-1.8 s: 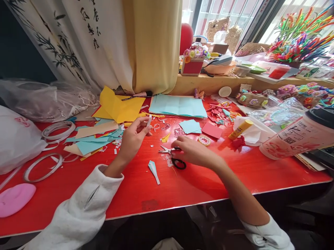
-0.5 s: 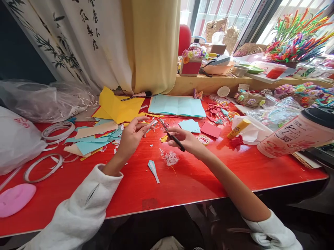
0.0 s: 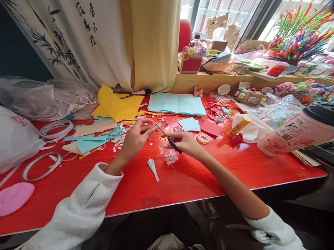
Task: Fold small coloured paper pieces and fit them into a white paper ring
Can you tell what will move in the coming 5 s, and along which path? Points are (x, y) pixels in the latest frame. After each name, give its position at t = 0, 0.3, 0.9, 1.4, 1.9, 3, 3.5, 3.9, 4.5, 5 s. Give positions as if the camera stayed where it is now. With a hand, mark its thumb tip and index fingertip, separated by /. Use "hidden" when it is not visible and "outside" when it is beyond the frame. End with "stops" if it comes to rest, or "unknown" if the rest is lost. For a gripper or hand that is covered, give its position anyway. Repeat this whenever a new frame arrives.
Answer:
black-handled scissors: (169, 139) (169, 139) (166, 143) (165, 143) (164, 142) (157, 147) stops
thin white tape ring: (149, 128) (149, 128) (150, 144) (150, 143) (150, 144) (146, 151) stops
folded light blue paper cone: (152, 168) (152, 168) (152, 168) (152, 168) (152, 168) (152, 168) (152, 168) (152, 168) (142, 177) (151, 173)
left hand: (156, 129)/(153, 124) (156, 129)/(154, 122) (155, 128)/(156, 129) (155, 128)/(154, 129) (141, 121)/(141, 123) (162, 137)/(162, 136) (162, 138)/(165, 131) (159, 136)/(166, 134) (137, 178)/(143, 176) (153, 169)/(156, 169)
right hand: (163, 147)/(161, 142) (164, 147)/(163, 143) (168, 146)/(163, 140) (168, 146)/(162, 140) (167, 146)/(162, 139) (165, 138)/(162, 137) (166, 137)/(164, 135) (167, 135)/(166, 138) (165, 138)/(162, 140) (163, 141)/(161, 145)

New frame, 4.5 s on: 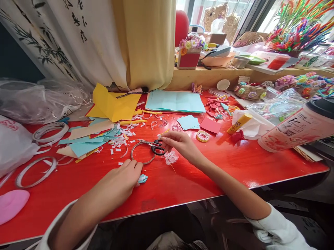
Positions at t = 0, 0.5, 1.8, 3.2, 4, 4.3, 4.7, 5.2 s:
folded light blue paper cone: (141, 179) (150, 175) (161, 144) stops
left hand: (136, 181)/(142, 178) (152, 171)/(156, 171) (160, 138)/(163, 141) (161, 141)/(164, 142) (163, 142)/(163, 141) (162, 141)/(163, 141) stops
right hand: (164, 139)/(161, 140) (162, 142)/(160, 146) (166, 140)/(169, 145) (164, 141)/(166, 146) (166, 142)/(166, 147) (165, 142)/(165, 147) (166, 142)/(162, 144) (168, 140)/(165, 139)

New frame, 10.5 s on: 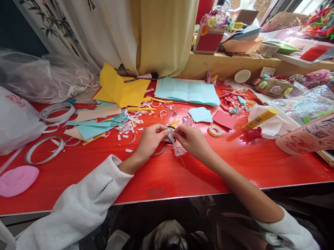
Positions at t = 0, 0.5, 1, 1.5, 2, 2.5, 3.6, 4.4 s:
folded light blue paper cone: (171, 135) (171, 135) (171, 134) (172, 134) (171, 132) (172, 134) (177, 130) (170, 133)
left hand: (173, 130)/(171, 132) (173, 134)/(171, 130) (173, 133)/(171, 127) (173, 133)/(172, 127) (172, 131)/(170, 124) (172, 130)/(171, 126) (174, 130)/(172, 130) (167, 127)/(167, 131)
right hand: (175, 134)/(176, 138) (175, 134)/(176, 139) (175, 133)/(177, 140) (176, 132)/(179, 140) (178, 130)/(175, 130) (179, 133)/(178, 136) (179, 124)/(178, 129) (172, 132)/(169, 134)

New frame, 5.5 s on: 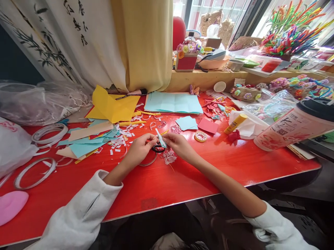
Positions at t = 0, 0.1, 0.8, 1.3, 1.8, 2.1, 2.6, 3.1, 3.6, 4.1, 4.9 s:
right hand: (163, 140)/(160, 142) (164, 138)/(160, 140) (162, 143)/(154, 139) (161, 143)/(153, 140) (161, 144)/(154, 141) (161, 144)/(158, 140) (161, 143)/(156, 143) (161, 143)/(155, 143) (161, 144)/(156, 143) (161, 139)/(162, 137) (160, 140)/(161, 139)

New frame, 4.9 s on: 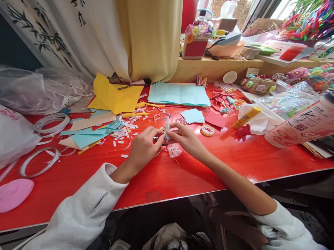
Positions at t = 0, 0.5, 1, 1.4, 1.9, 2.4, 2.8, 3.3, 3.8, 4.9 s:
left hand: (163, 135)/(165, 135) (162, 135)/(163, 138) (160, 134)/(164, 133) (162, 129)/(162, 135) (159, 128)/(160, 136) (162, 133)/(163, 134) (158, 130)/(159, 132) (119, 127)/(129, 127) (128, 129)/(133, 131) (128, 120)/(128, 120)
right hand: (166, 131)/(167, 131) (167, 130)/(169, 130) (172, 129)/(170, 115) (167, 133)/(165, 132) (167, 134)/(163, 136) (167, 133)/(164, 135) (168, 133)/(167, 135) (168, 132)/(167, 135) (166, 135)/(165, 139) (165, 137)/(165, 140)

